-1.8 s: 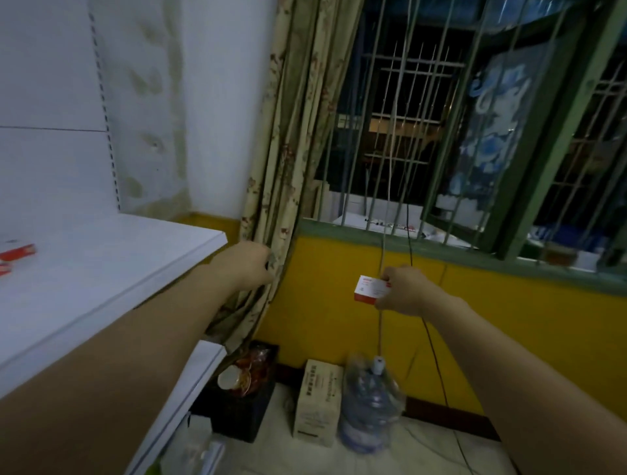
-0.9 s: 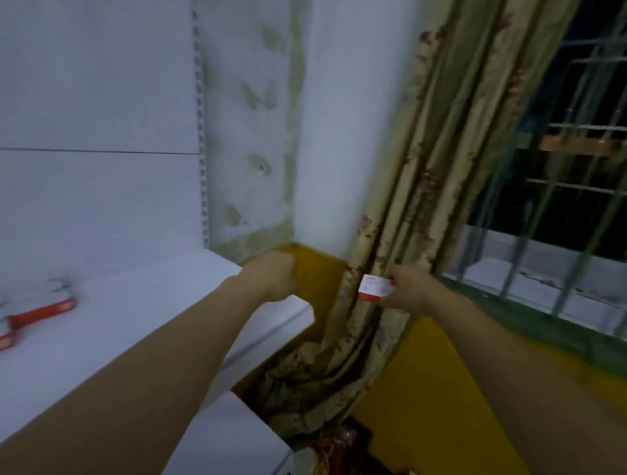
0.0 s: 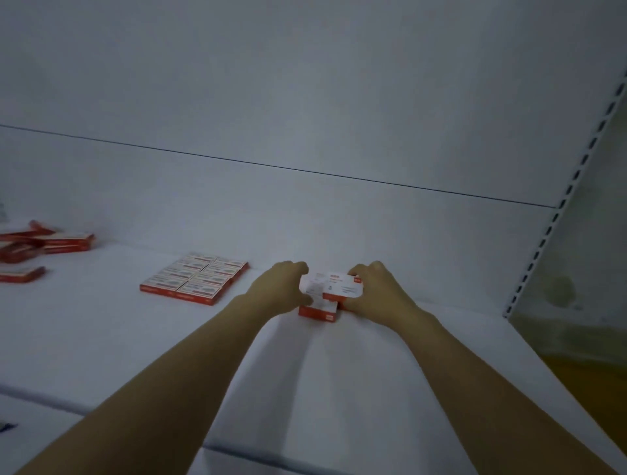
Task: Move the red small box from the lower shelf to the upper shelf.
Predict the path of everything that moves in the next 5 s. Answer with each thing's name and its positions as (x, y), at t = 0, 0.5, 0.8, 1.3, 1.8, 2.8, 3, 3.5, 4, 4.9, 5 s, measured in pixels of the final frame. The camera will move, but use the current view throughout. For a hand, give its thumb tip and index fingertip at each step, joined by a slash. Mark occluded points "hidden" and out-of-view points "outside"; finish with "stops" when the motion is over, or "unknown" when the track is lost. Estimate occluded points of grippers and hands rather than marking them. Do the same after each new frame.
small red and white box: (343, 287) (341, 275) (343, 272) (343, 277) (341, 267) (345, 267) (344, 265) (347, 261) (345, 265) (356, 313) (355, 312)
left hand: (311, 299)/(307, 269) (328, 283)/(330, 257) (333, 280)/(332, 256) (334, 258)/(330, 283) (341, 290)/(343, 266) (336, 278)/(337, 253) (329, 278)/(337, 251) (334, 275)/(334, 243) (335, 276)/(333, 243) (319, 321)/(307, 279) (315, 319)/(305, 287)
right hand: (333, 296)/(346, 277) (355, 293)/(352, 262) (355, 285)/(359, 261) (358, 262)/(350, 283) (335, 282)/(343, 249) (353, 279)/(369, 263) (354, 277)/(364, 263) (353, 274)/(367, 251) (355, 279)/(365, 254) (362, 327)/(365, 300) (360, 325)/(365, 299)

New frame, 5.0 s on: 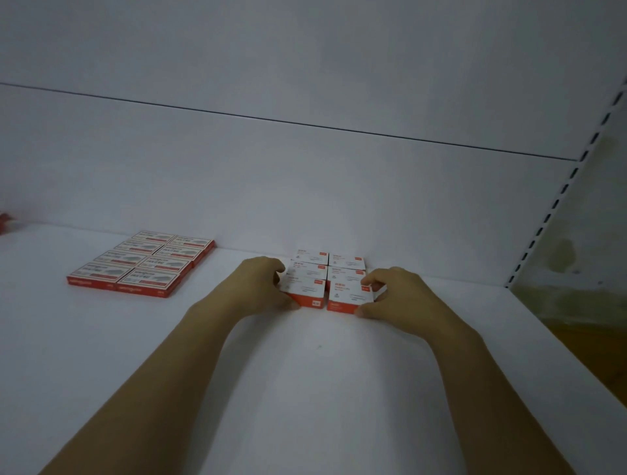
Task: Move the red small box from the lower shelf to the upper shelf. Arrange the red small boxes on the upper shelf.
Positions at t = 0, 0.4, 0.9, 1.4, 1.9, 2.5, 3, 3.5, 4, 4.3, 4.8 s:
small red and white box: (350, 298) (348, 297) (345, 295) hidden hidden hidden hidden (374, 303) stops
red and white staple box: hidden hidden outside outside outside outside outside (15, 221) (114, 266) (154, 259) (121, 225)
left hand: (300, 305)/(285, 267) (300, 301)/(287, 279) (279, 297)/(269, 286) (17, 321)/outside outside outside outside outside (60, 246)/(83, 230) (116, 267)/(145, 231) (106, 239)/(120, 205)
right hand: (354, 310)/(358, 277) (347, 306)/(354, 276) (347, 307)/(354, 274) (159, 291)/(166, 276) outside outside outside (21, 230)/(40, 210) (106, 280)/(135, 255) (152, 271)/(170, 242) (126, 233)/(130, 202)

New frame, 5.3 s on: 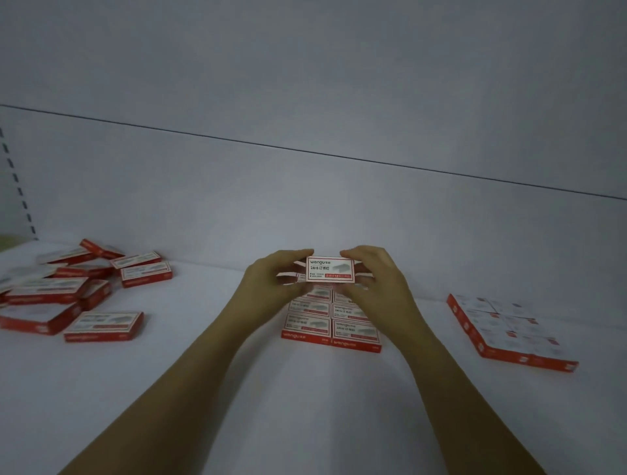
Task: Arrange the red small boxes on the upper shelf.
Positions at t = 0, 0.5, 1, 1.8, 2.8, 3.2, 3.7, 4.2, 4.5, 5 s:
red and white staple box: (330, 269) (321, 287) (323, 277) (330, 287) (326, 276) (324, 276) (310, 320) (307, 343) stops
left hand: (311, 282)/(313, 249) (304, 268)/(306, 295) (317, 305)/(324, 278) (332, 302)/(337, 267) (306, 290)/(311, 255) (306, 291)/(308, 257) (290, 337)/(295, 301) (296, 358)/(290, 338) (293, 353)/(284, 324) (84, 331)/(85, 301)
right hand: (333, 278)/(339, 250) (337, 272)/(323, 289) (316, 283)/(326, 245) (325, 304)/(331, 279) (334, 286)/(341, 258) (333, 287)/(340, 258) (321, 343)/(321, 308) (316, 369)/(321, 339) (315, 363)/(316, 330) (167, 342)/(180, 306)

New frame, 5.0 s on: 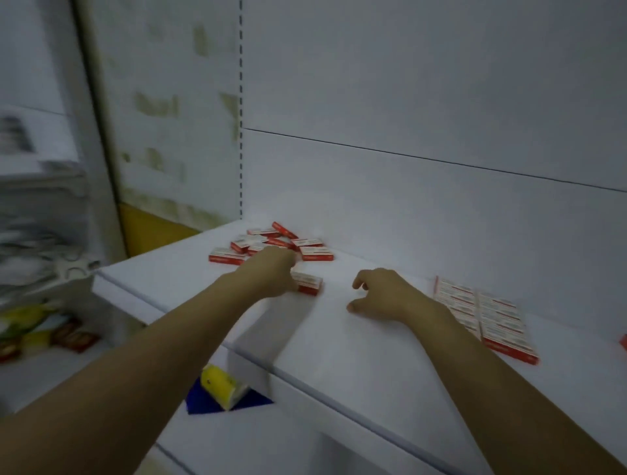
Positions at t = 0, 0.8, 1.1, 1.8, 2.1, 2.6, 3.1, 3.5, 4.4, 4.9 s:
red and white staple box: (307, 283) (376, 277) (469, 284) (487, 285) (484, 292) (484, 285) (489, 281) (491, 291) (492, 280) (485, 297)
left hand: (300, 280)/(297, 262) (345, 284)/(344, 253) (451, 289)/(454, 267) (470, 265)/(465, 282) (468, 270)/(463, 293) (475, 306)/(481, 287) (474, 292)/(475, 264) (498, 305)/(505, 273) (476, 286)/(474, 260) (474, 268)/(470, 293)
right hand: (346, 303)/(351, 280) (377, 286)/(381, 265) (470, 292)/(475, 271) (511, 273)/(493, 288) (505, 278)/(484, 297) (481, 286)/(492, 259) (497, 294)/(504, 269) (475, 305)/(485, 287) (503, 291)/(512, 267) (504, 283)/(485, 304)

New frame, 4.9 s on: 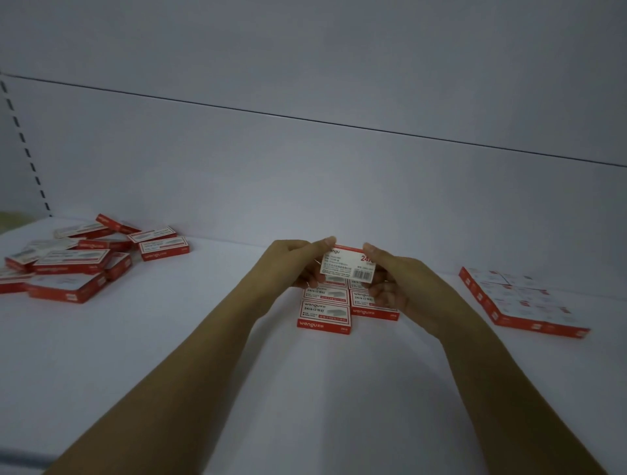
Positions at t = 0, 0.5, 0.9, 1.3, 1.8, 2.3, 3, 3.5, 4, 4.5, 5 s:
red and white staple box: (348, 264) (364, 287) (376, 323) stops
red and white staple box: (72, 261) (72, 261) (72, 261) (72, 261) (72, 261) (72, 261) (73, 260) (268, 235) (350, 252) (350, 246) (354, 248)
left hand: (332, 237)/(333, 264) (341, 297)/(341, 267) (317, 328)/(301, 302) (317, 325)/(309, 311) (300, 322)/(283, 286) (79, 284)/(67, 270) outside (246, 254)/(241, 208) (335, 258)/(338, 235) (337, 226)/(329, 262) (340, 237)/(335, 266)
right hand: (361, 247)/(349, 271) (375, 300)/(369, 272) (382, 341)/(385, 309) (382, 337)/(387, 313) (362, 317)/(372, 285) (164, 278)/(183, 255) (73, 269)/(94, 243) (274, 247)/(273, 218) (358, 264)/(358, 230) (368, 229)/(351, 249) (373, 228)/(357, 244)

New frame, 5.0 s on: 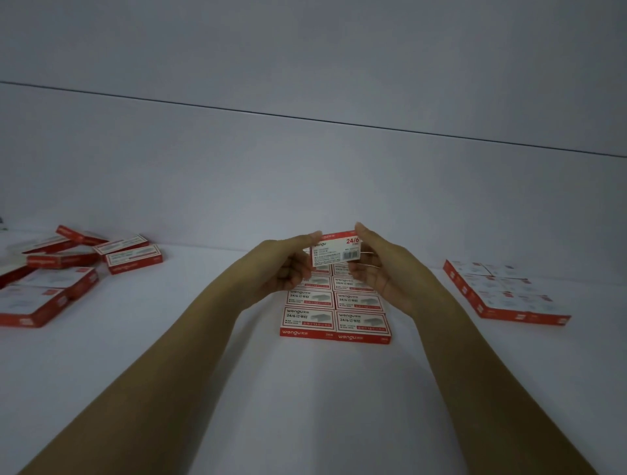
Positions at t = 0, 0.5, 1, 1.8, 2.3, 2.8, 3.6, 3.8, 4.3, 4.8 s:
red and white staple box: (336, 249) (316, 249) (322, 248) (318, 237) (320, 236) (322, 258) (319, 264) (322, 264) (309, 247) (307, 248)
left hand: (322, 238)/(318, 268) (313, 271)/(320, 248) (331, 259)/(326, 228) (308, 244)/(303, 217) (308, 245)/(303, 211) (307, 231)/(307, 266) (307, 276)/(305, 249) (297, 267)/(288, 246) (306, 254)/(301, 259) (302, 254)/(298, 257)
right hand: (354, 228)/(339, 245) (307, 260)/(309, 225) (324, 269)/(329, 246) (327, 247)/(338, 225) (335, 249)/(337, 218) (340, 238)/(330, 267) (331, 272)/(333, 249) (335, 269)/(337, 247) (325, 254)/(323, 249) (321, 254)/(321, 251)

